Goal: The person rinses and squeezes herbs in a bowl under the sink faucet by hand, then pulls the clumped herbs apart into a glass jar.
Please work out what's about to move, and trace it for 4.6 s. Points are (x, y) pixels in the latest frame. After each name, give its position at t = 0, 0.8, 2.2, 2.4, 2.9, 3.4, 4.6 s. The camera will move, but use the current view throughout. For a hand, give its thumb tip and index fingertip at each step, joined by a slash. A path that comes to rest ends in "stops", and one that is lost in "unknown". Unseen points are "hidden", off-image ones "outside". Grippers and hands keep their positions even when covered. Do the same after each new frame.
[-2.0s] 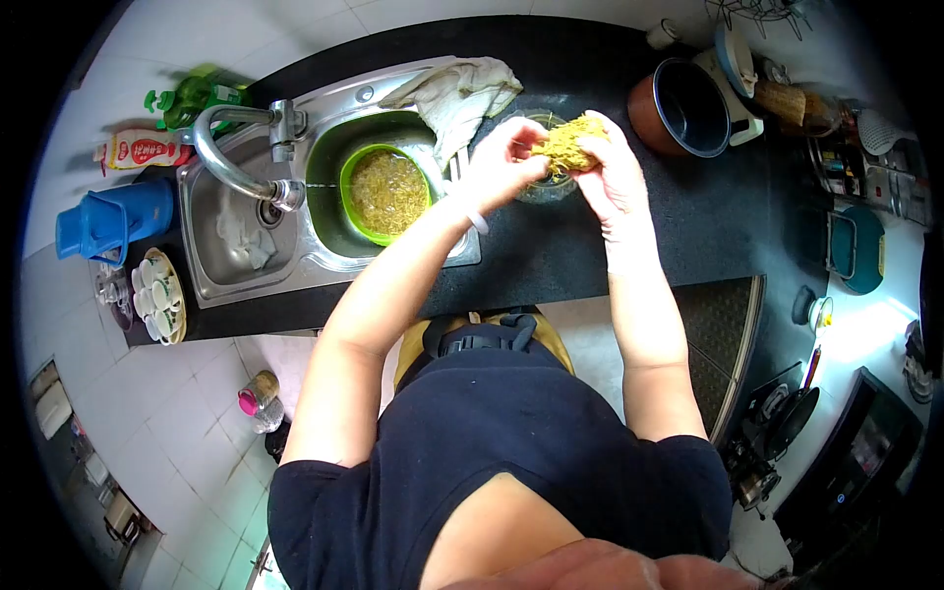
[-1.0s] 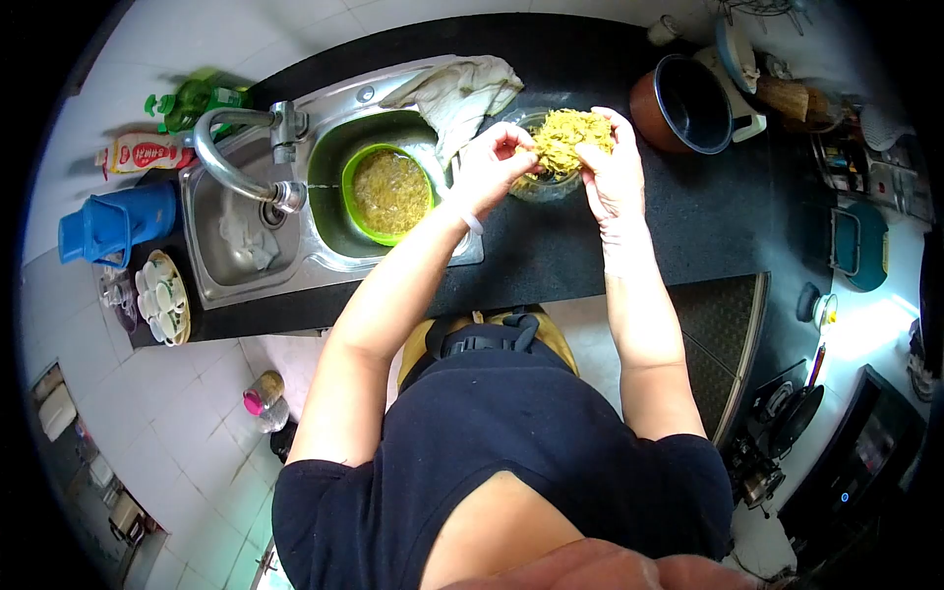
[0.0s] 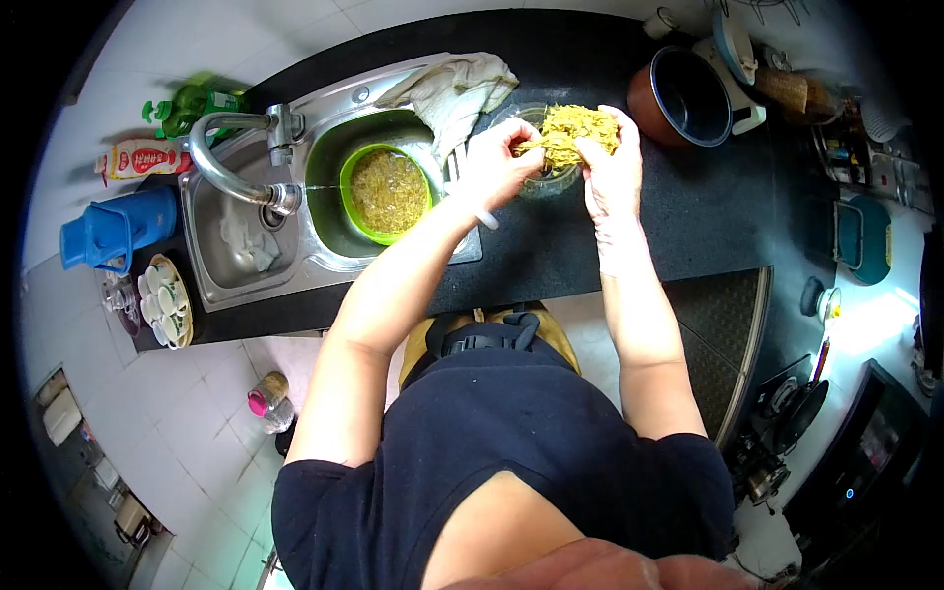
clump of yellow-green herbs: (577, 134) (593, 134) (566, 156) (565, 157) (570, 163) (572, 164) (565, 141)
left hand: (536, 152)/(534, 144) (524, 150)/(520, 144) (536, 139)/(536, 135) (528, 143)/(526, 137) (533, 149)/(531, 140) (552, 109)/(545, 103) (535, 150)/(534, 142)
right hand: (580, 139)/(604, 108) (596, 141)/(618, 109) (567, 144)/(566, 128) (573, 145)/(571, 128) (571, 150)/(568, 137) (567, 151)/(566, 137) (568, 143)/(570, 111)

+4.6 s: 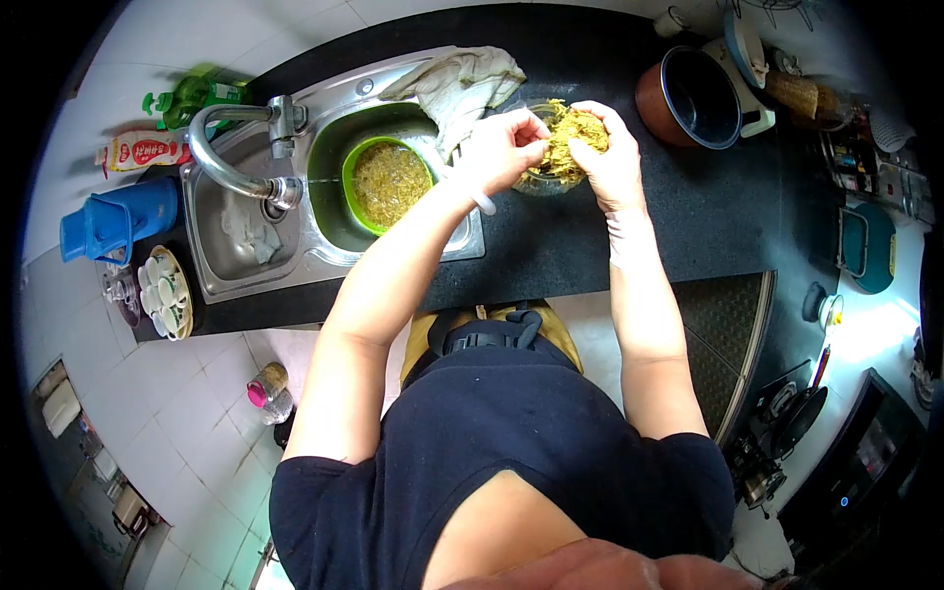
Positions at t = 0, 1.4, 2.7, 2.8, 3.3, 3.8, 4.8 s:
clump of yellow-green herbs: (572, 140) (607, 154) (574, 139) (571, 139) (583, 130) (567, 131) (564, 137)
left hand: (542, 148)/(540, 140) (569, 98)/(568, 91) (550, 137)/(550, 122) (541, 138)/(543, 123) (549, 145)/(547, 137) (529, 125)/(525, 116) (513, 119)/(509, 109)
right hand: (575, 141)/(578, 109) (604, 136)/(612, 117) (566, 132)/(574, 106) (572, 131)/(579, 107) (582, 123)/(598, 100) (575, 129)/(585, 105) (584, 134)/(586, 116)

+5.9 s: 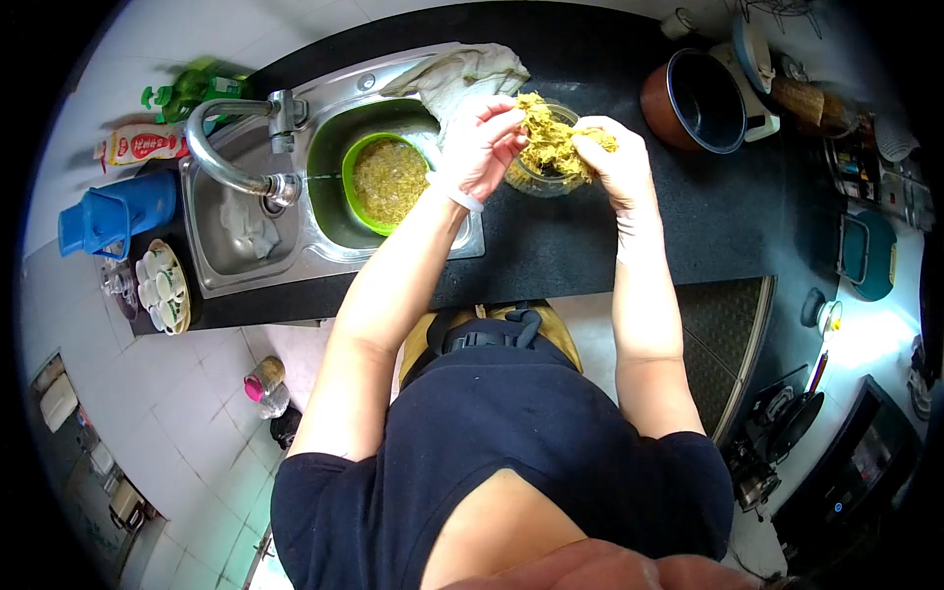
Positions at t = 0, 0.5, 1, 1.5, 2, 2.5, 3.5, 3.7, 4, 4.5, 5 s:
clump of yellow-green herbs: (561, 142) (564, 145) (564, 145) (563, 148) (567, 150) (570, 147) (568, 150) (569, 148) (570, 151) (592, 140) (588, 136)
left hand: (520, 115)/(520, 106) (531, 125)/(531, 115) (537, 130)/(539, 127) (527, 139)/(526, 134) (538, 147)/(536, 140) (541, 145)/(544, 126) (535, 144)/(535, 136) (521, 144)/(526, 133) (529, 154)/(545, 125) (557, 153)/(552, 133) (529, 145)/(530, 136)
right hand: (573, 144)/(572, 133) (579, 140)/(576, 130) (573, 146)/(571, 126) (574, 147)/(573, 130) (568, 152)/(565, 129) (575, 142)/(573, 130) (576, 147)/(577, 133) (584, 147)/(582, 131) (575, 148)/(575, 132) (588, 126)/(586, 108) (600, 132)/(594, 108)

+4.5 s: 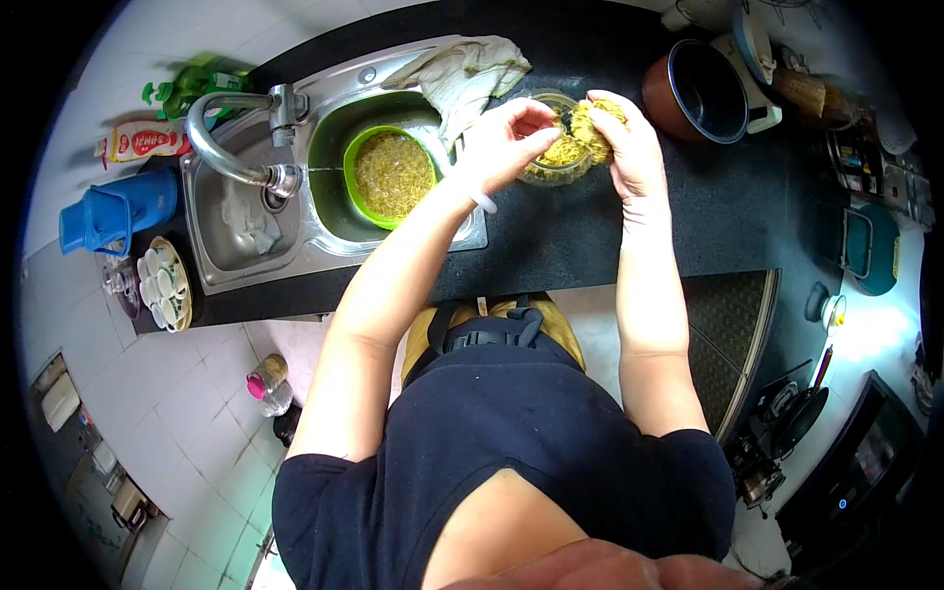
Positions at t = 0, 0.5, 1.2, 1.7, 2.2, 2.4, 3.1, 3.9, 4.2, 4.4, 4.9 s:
left hand: (559, 140)/(554, 121) (531, 133)/(532, 124) (546, 124)/(544, 115) (544, 134)/(543, 114) (556, 131)/(549, 125) (559, 139)/(553, 130) (558, 140)/(550, 128) (540, 126)/(536, 118) (543, 127)/(542, 118) (549, 123)/(548, 110) (528, 120)/(527, 113)
right hand: (590, 113)/(588, 96) (602, 119)/(595, 96) (587, 133)/(591, 100) (587, 129)/(604, 99) (587, 124)/(598, 101) (576, 131)/(590, 109) (575, 131)/(589, 102) (589, 130)/(604, 97) (578, 133)/(593, 97) (578, 132)/(593, 96) (593, 131)/(604, 105)

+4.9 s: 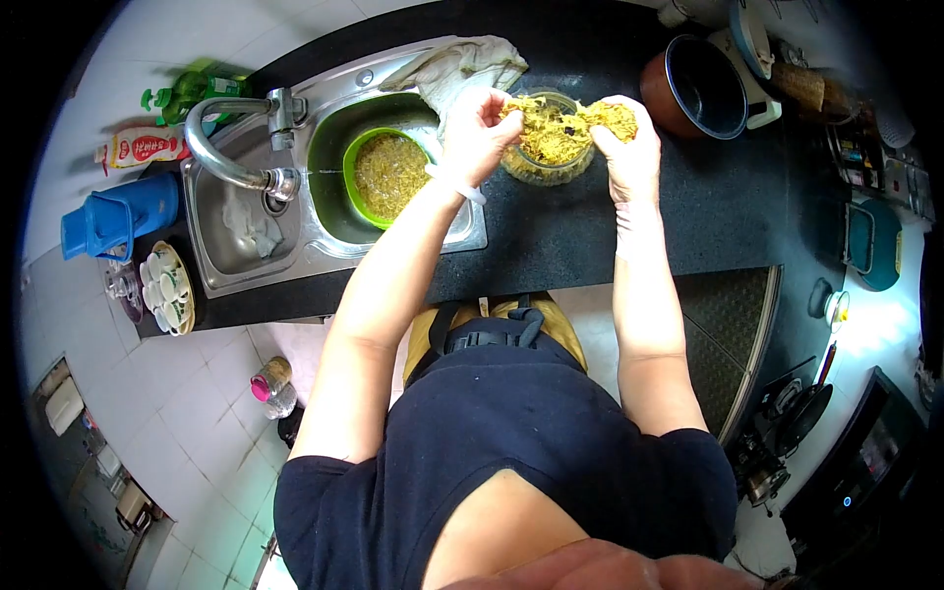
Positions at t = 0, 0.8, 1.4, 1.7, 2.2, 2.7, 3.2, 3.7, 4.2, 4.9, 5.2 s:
clump of yellow-green herbs: (606, 121) (578, 124) (579, 122) (591, 121) (595, 119) (587, 120) stops
left hand: (525, 119)/(523, 112) (549, 132)/(552, 115) (553, 132)/(553, 113) (522, 124)/(522, 117) (530, 127)/(527, 117) (537, 129)/(533, 113) (539, 130)/(538, 109) (543, 128)/(539, 117) (541, 128)/(539, 125) (547, 130)/(548, 127) (537, 122)/(538, 120)
right hand: (590, 129)/(601, 102) (583, 136)/(586, 101) (579, 131)/(582, 103) (591, 126)/(594, 102) (591, 125)/(595, 101) (588, 128)/(588, 103) (588, 127)/(586, 101) (583, 129)/(588, 104) (576, 130)/(584, 106) (574, 130)/(582, 109) (582, 125)/(591, 108)

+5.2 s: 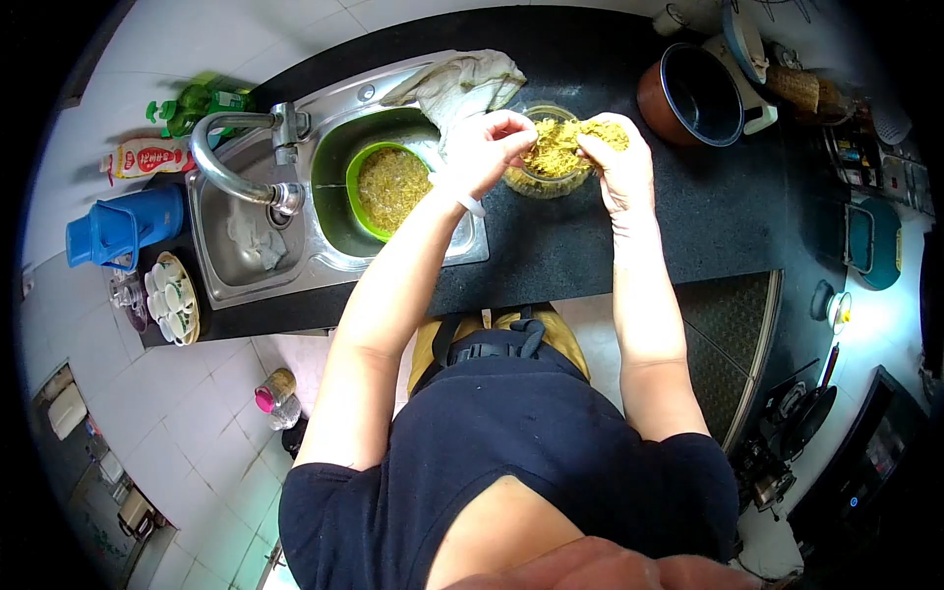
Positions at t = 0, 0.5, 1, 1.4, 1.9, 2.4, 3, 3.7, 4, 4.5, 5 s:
clump of yellow-green herbs: (583, 139) (577, 139) (583, 144) (568, 143) (566, 143) (571, 141) (569, 144) (569, 137) (571, 140) (565, 146) (563, 147)
left hand: (536, 136)/(537, 134) (548, 141)/(544, 133) (549, 149)/(543, 143) (552, 150)/(542, 131) (536, 138)/(534, 134) (550, 147)/(546, 136) (536, 136)/(533, 128) (544, 132)/(546, 136) (536, 134)/(534, 128) (538, 136)/(539, 126) (535, 146)/(539, 128)
right hand: (580, 138)/(589, 121) (573, 139)/(581, 126) (573, 145)/(578, 132) (568, 139)/(570, 130) (575, 139)/(573, 123) (571, 144)/(575, 126) (573, 145)/(575, 131) (570, 140)/(572, 127) (579, 138)/(581, 125) (570, 145)/(570, 130) (574, 145)/(567, 129)

